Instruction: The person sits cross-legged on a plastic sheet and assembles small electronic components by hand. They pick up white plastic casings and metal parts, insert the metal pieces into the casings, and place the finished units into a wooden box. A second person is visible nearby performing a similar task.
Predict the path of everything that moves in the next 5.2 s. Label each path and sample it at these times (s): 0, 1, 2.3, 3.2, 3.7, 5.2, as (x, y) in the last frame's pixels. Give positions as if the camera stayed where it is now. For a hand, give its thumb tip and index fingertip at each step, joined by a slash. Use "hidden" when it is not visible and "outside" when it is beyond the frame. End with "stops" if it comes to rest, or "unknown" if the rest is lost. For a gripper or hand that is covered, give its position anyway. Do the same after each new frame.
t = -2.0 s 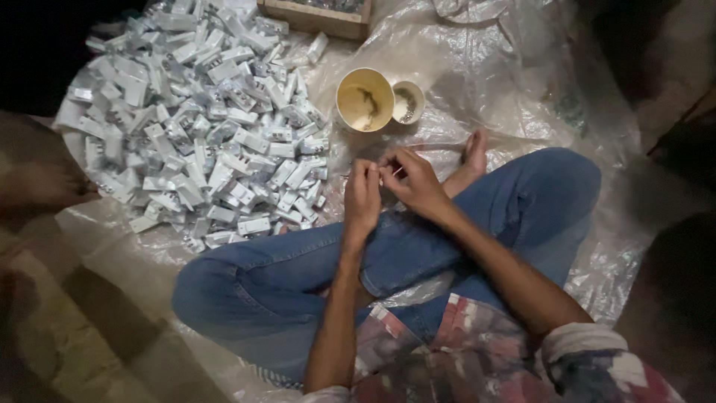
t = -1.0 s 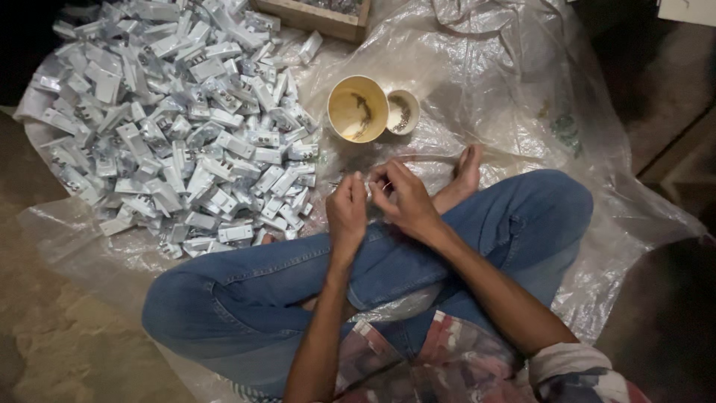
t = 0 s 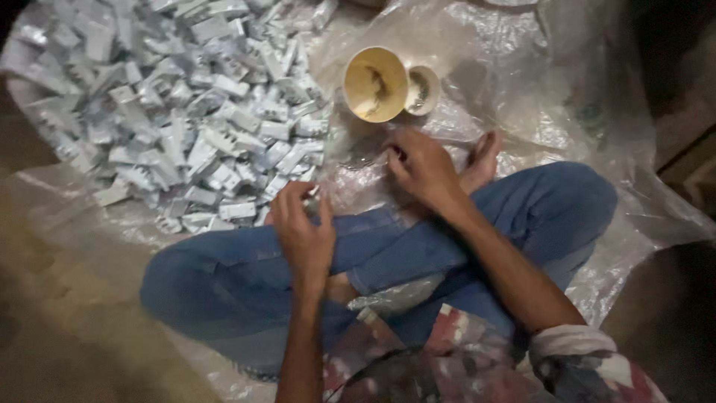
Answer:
left hand: (325, 192)/(311, 183) (367, 191)/(361, 171) (369, 189)/(368, 181) (360, 183)/(363, 179) (359, 181)/(362, 180) (363, 172)/(365, 179)
right hand: (391, 156)/(389, 147) (373, 173)/(372, 169) (381, 187)/(381, 177) (379, 182)/(379, 167) (380, 180)/(376, 167) (372, 187)/(372, 172)

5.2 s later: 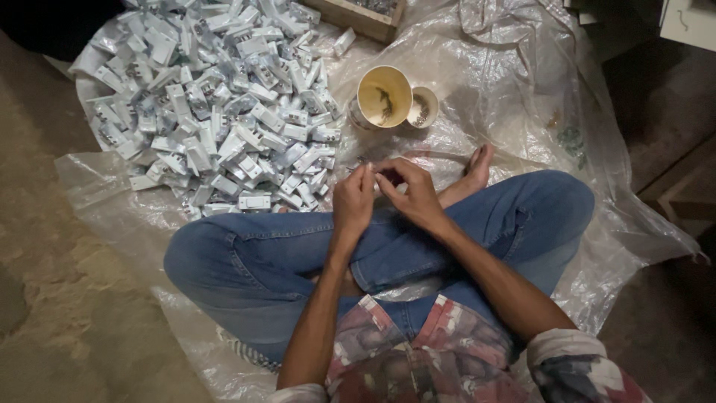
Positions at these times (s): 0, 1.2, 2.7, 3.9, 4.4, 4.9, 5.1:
left hand: (371, 168)/(372, 176) (363, 166)/(369, 187) (374, 158)/(374, 161) (383, 195)/(372, 194) (375, 174)/(361, 176) (375, 153)/(372, 148) (372, 155)/(369, 151)
right hand: (378, 179)/(379, 166) (379, 183)/(377, 172) (418, 154)/(425, 143) (373, 158)/(376, 155) (370, 159)/(368, 152) (367, 141)/(364, 143) (376, 150)/(373, 151)

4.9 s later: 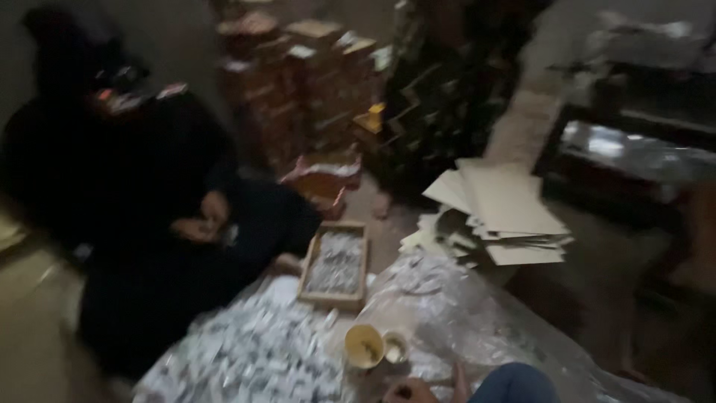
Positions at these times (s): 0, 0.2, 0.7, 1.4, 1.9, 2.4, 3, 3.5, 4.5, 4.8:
left hand: (392, 396)/(389, 392) (390, 397)/(387, 395) (382, 391)/(384, 392) (385, 385)/(387, 386) (384, 383)/(385, 384) (377, 382)/(388, 400) (379, 385)/(385, 395) (380, 375)/(379, 370) (374, 360)/(366, 348) (358, 382)/(351, 373)
right hand: (378, 384)/(377, 387) (389, 391)/(389, 393) (391, 387)/(388, 379) (395, 380)/(393, 378) (392, 379)/(392, 379) (390, 389)/(388, 383) (389, 392)/(388, 383) (383, 390)/(385, 380) (408, 348)/(401, 338) (410, 369)/(407, 360)

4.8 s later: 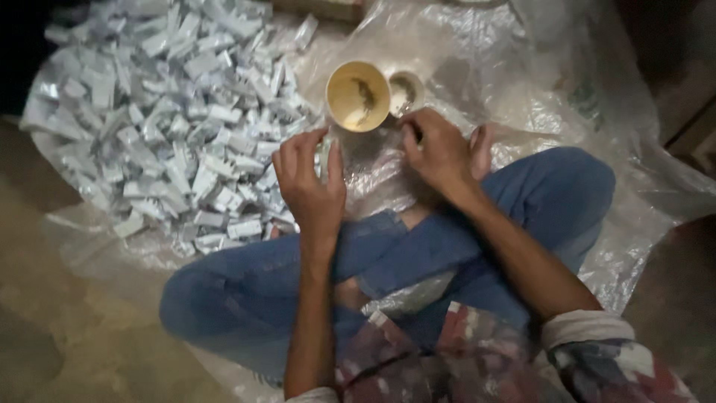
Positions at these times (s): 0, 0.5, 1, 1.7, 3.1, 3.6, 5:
left hand: (334, 151)/(325, 140) (353, 196)/(346, 192) (358, 200)/(346, 181) (345, 202)/(345, 194) (347, 191)/(353, 201) (346, 191)/(356, 204) (350, 190)/(358, 198)
right hand: (404, 135)/(402, 123) (370, 184)/(370, 175) (358, 181)/(356, 175) (363, 189)/(360, 193) (361, 210)/(360, 199) (360, 208)/(359, 197) (361, 204)/(362, 192)

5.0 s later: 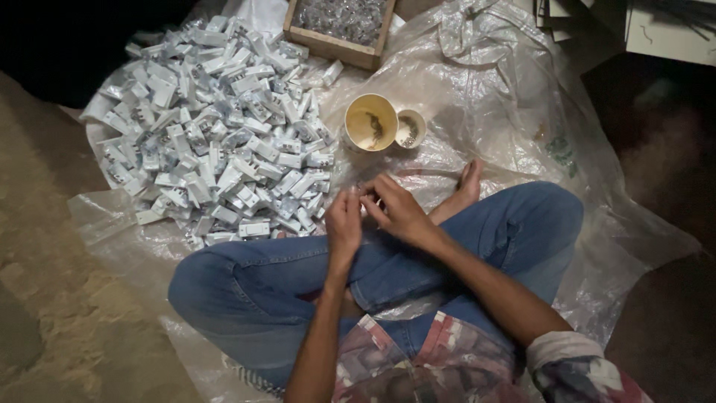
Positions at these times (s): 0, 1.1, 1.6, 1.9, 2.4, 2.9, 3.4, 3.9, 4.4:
left hand: (354, 191)/(359, 200) (337, 183)/(329, 176) (342, 192)/(339, 191) (355, 194)/(349, 193) (364, 201)/(363, 195) (356, 198)/(356, 198) stops
right hand: (363, 201)/(366, 190) (399, 173)/(399, 166) (369, 201)/(369, 194) (375, 198)/(376, 191) (377, 198)/(375, 200) (374, 197)/(372, 187) (371, 197)/(369, 186) stops

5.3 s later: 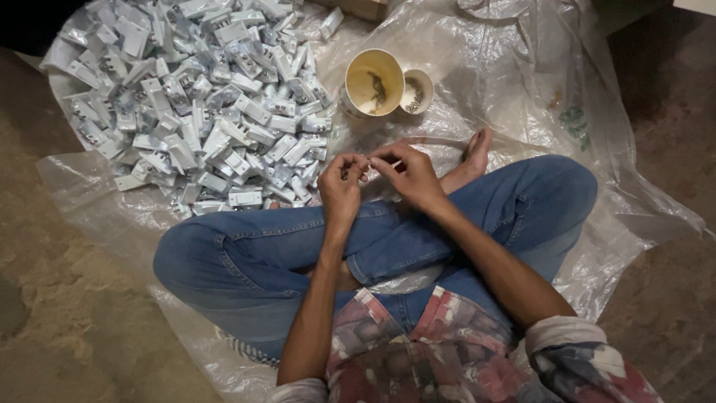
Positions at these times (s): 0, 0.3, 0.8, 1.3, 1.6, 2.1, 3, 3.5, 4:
left hand: (361, 161)/(363, 162) (358, 157)/(359, 163) (357, 155)/(361, 164) (361, 156)/(365, 167) (360, 155)/(364, 164) (360, 153)/(374, 167) (343, 152)/(360, 166) (279, 154)/(302, 158) (303, 146)/(320, 155)
right hand: (375, 164)/(373, 155) (371, 167)/(371, 157) (369, 168)/(368, 156) (371, 169)/(370, 157) (372, 168)/(372, 157) (385, 145)/(388, 135) (443, 77)/(444, 66) (356, 161)/(354, 149) (356, 158)/(360, 150)

